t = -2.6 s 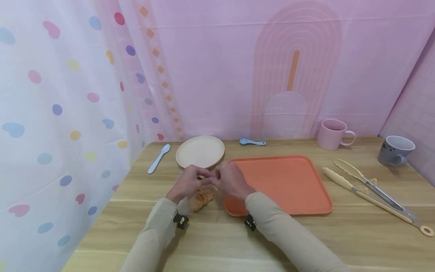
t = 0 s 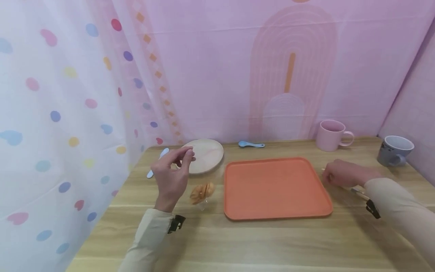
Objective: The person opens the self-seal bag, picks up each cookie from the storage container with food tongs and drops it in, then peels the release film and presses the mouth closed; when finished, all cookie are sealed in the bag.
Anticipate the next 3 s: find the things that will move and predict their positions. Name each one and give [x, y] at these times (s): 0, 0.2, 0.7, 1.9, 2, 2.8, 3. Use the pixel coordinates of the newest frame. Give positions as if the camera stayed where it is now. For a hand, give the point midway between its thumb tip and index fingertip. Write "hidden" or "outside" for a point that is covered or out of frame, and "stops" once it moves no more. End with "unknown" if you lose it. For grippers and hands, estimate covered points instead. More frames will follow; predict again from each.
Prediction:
clear self-seal bag with cookies: [203, 186] [204, 186] [221, 183] [222, 185] [221, 184] [233, 180] [236, 180]
left hand: [183, 149] [187, 150] [201, 145] [203, 147] [201, 145] [200, 153] [200, 154]
right hand: [320, 181] [316, 176] [246, 173] [242, 158] [241, 161] [239, 159] [241, 157]

